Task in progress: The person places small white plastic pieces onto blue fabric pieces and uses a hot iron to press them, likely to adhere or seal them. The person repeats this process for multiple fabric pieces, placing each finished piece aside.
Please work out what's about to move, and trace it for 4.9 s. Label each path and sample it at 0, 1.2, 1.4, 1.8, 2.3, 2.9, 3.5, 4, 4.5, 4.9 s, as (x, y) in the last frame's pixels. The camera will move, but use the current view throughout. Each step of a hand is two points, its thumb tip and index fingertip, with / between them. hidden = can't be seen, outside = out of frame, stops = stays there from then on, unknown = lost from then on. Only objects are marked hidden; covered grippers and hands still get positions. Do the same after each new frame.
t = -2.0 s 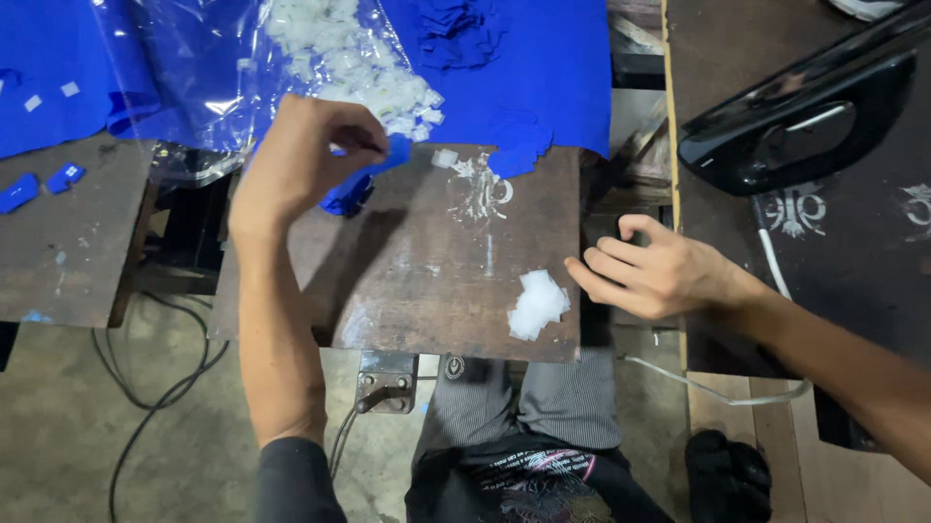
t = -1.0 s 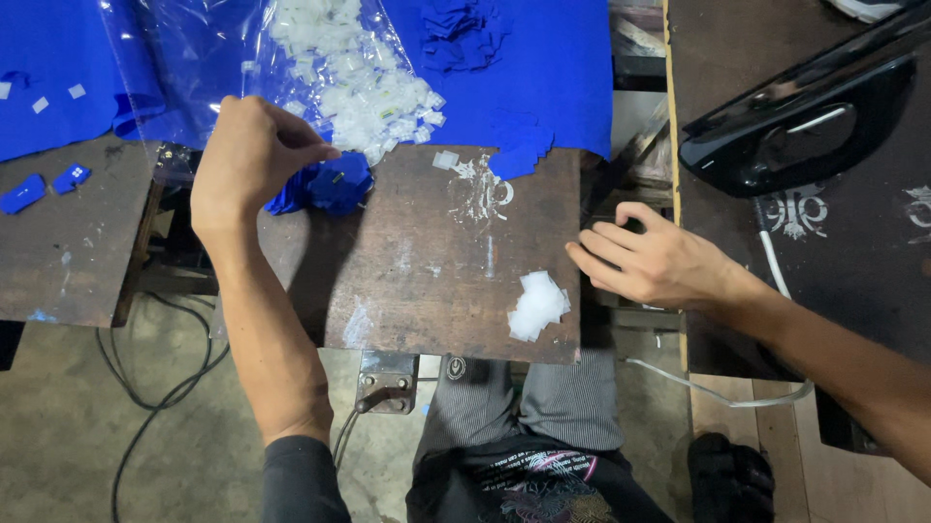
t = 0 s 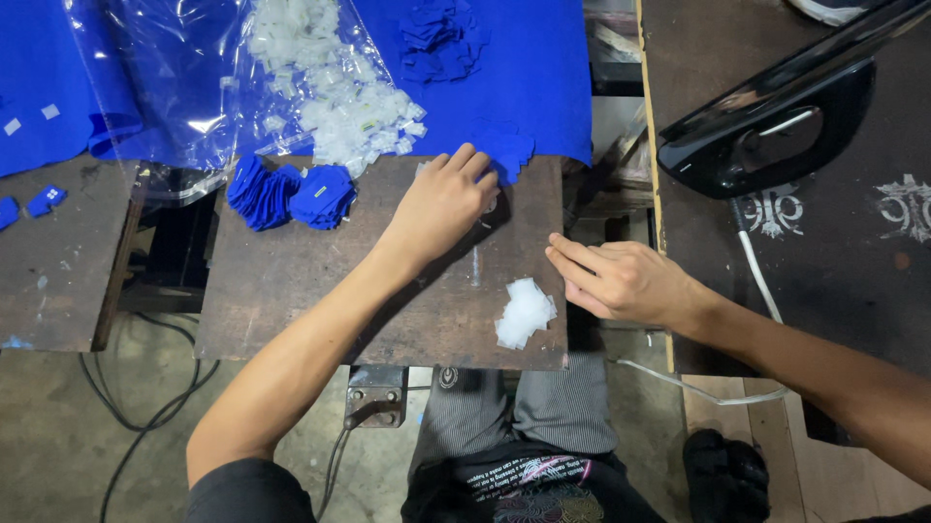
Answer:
small blue fabric piece: (508, 161) (537, 235) (535, 234) (529, 231) (536, 235) stops
small white plastic label: hidden hidden hidden hidden hidden hidden hidden (393, 136) (399, 136) (497, 172)
left hand: (493, 191)/(489, 182) (531, 242)/(537, 211) (529, 250)/(531, 210) (528, 249)/(526, 210) (368, 141)/(361, 131) (373, 138)/(363, 123) (384, 140)/(378, 134) (396, 143)/(398, 133) (391, 140)/(396, 135) (488, 173)/(498, 160)
right hand: (569, 271)/(552, 257) (559, 232)/(541, 220) (563, 232)/(540, 221) (563, 247)/(541, 244) (580, 226)/(553, 211) (577, 231)/(555, 218) (578, 232)/(554, 219) (580, 231)/(555, 219) (577, 232)/(555, 220) (575, 220)/(558, 204)

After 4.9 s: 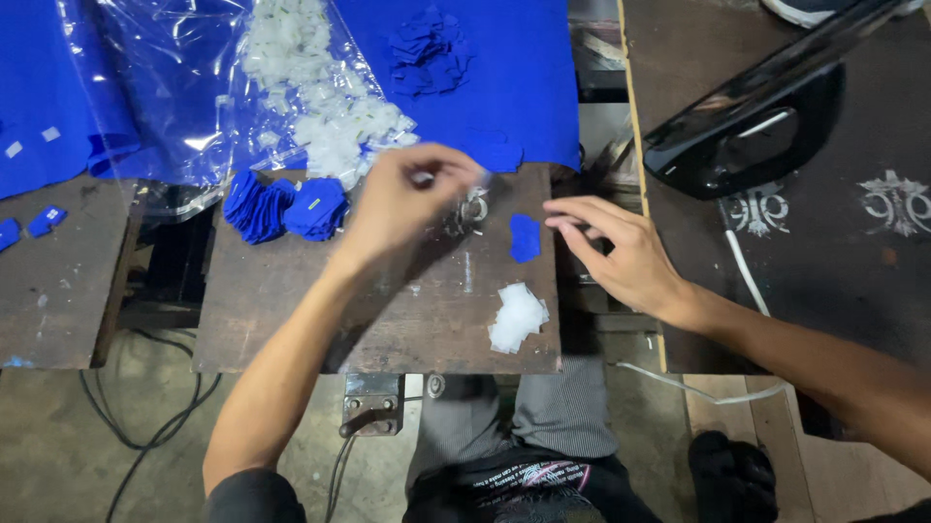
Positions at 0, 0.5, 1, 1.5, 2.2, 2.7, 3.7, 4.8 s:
small white plastic label: (483, 180) (536, 237) (535, 235) (533, 226) (524, 236) stops
left hand: (474, 181)/(484, 169) (533, 243)/(539, 225) (530, 232)/(537, 221) (516, 224)/(521, 211) (517, 265)/(514, 221) stops
right hand: (561, 225)/(544, 210) (538, 248)/(539, 239) (540, 243)/(538, 237) (537, 237)/(535, 230) (524, 241)/(518, 230) (521, 242)/(517, 229) (522, 243)/(516, 227) (568, 217)/(550, 207)

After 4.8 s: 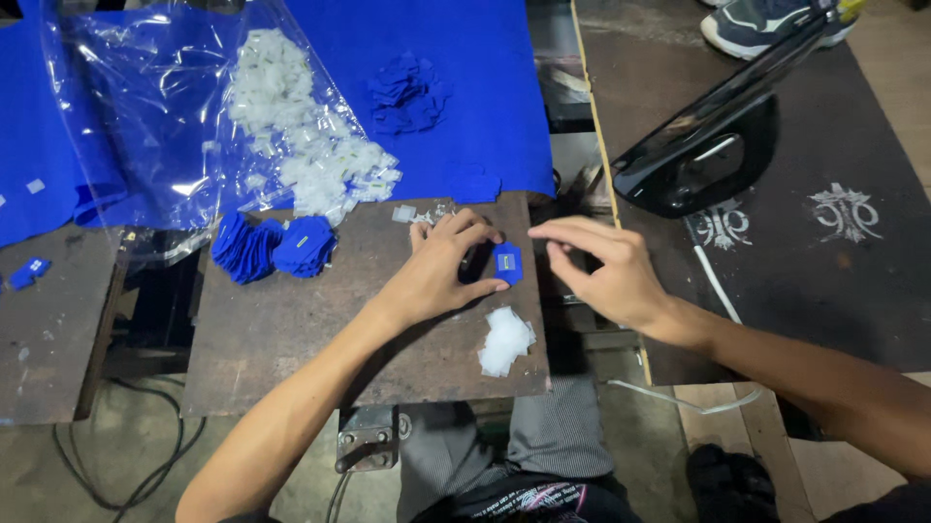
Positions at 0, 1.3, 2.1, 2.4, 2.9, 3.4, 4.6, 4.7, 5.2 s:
black electric iron: (701, 145) (618, 184) (603, 242) stops
left hand: (504, 294)/(498, 246) (509, 295)/(442, 221) stops
right hand: (548, 243)/(530, 234) (608, 162)/(607, 107) (589, 246)/(566, 196) (593, 249)/(567, 199) (590, 251)/(570, 208) (594, 253)/(569, 204) (600, 253)/(577, 212) stops

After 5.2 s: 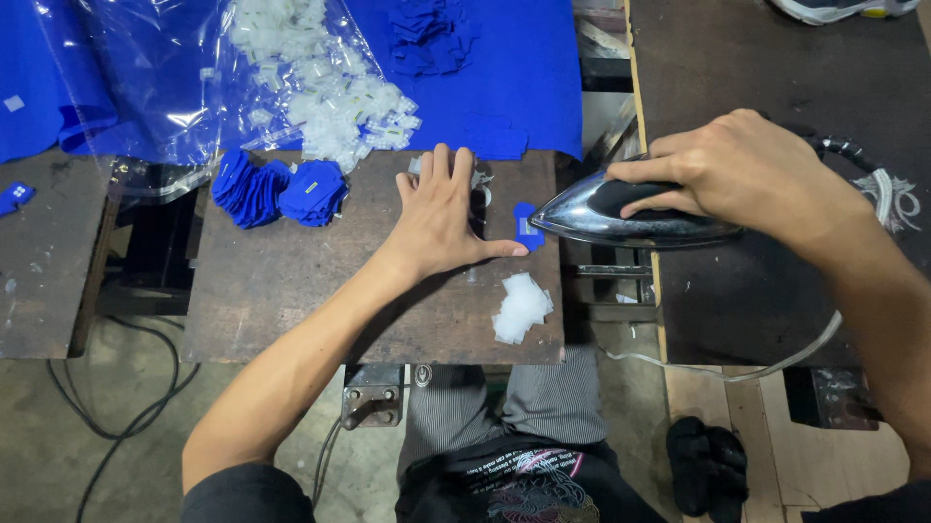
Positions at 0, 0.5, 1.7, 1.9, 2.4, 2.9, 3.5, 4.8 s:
black electric iron: (640, 211) (640, 217) (636, 212) (653, 218) (741, 95) (749, 91) (757, 115) (757, 115)
small blue fabric piece: (528, 227) (528, 227) (528, 227) (528, 227) (528, 227) (532, 228) (536, 233) (554, 229)
small white plastic label: (527, 227) (527, 227) (527, 227) (527, 227) (527, 227) (531, 226) (536, 229) (555, 227)
left hand: (528, 259)/(467, 171) (528, 259)/(468, 174) (529, 259)/(468, 176) (530, 259)/(467, 176) (533, 252)/(505, 202) (532, 253)/(528, 200) (535, 252)/(532, 216) (549, 240)/(565, 178)
right hand: (637, 216)/(612, 169) (634, 220)/(612, 175) (638, 215)/(609, 169) (644, 217)/(619, 171) (789, 40)/(842, 51) (796, 72)/(835, 72) (860, 119)/(920, 94) (561, 227)/(561, 209)

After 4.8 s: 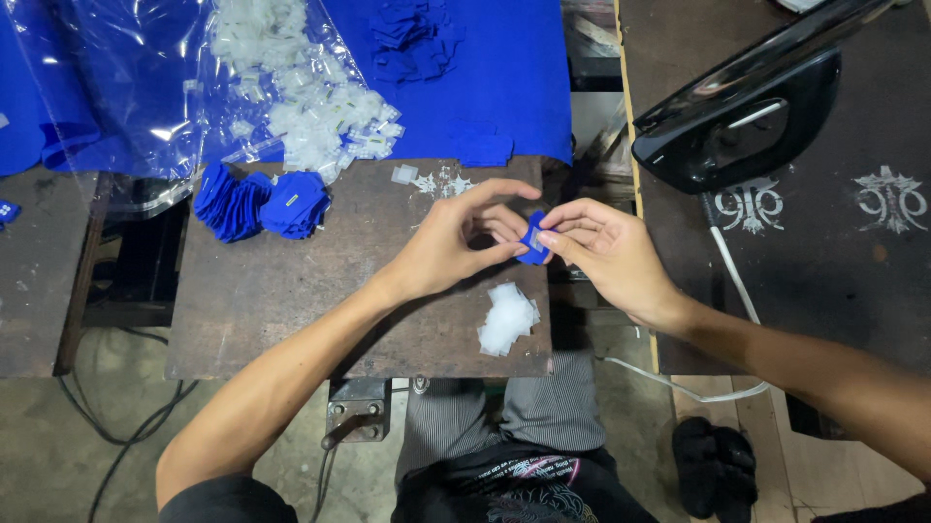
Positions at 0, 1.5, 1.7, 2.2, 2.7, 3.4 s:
small blue fabric piece: (535, 240) (295, 199) (292, 200) stops
small white plastic label: (537, 238) hidden hidden hidden hidden (288, 199)
left hand: (526, 254)/(541, 190) (295, 196)/(296, 189) (288, 200)/(289, 194) (288, 193)/(285, 185) (424, 198)/(417, 190) (447, 193)/(451, 164)
right hand: (541, 239)/(542, 220) (531, 299)/(521, 296) (536, 291)/(522, 285) (544, 278)/(533, 265) (540, 255)/(520, 248) (479, 171)/(471, 154)

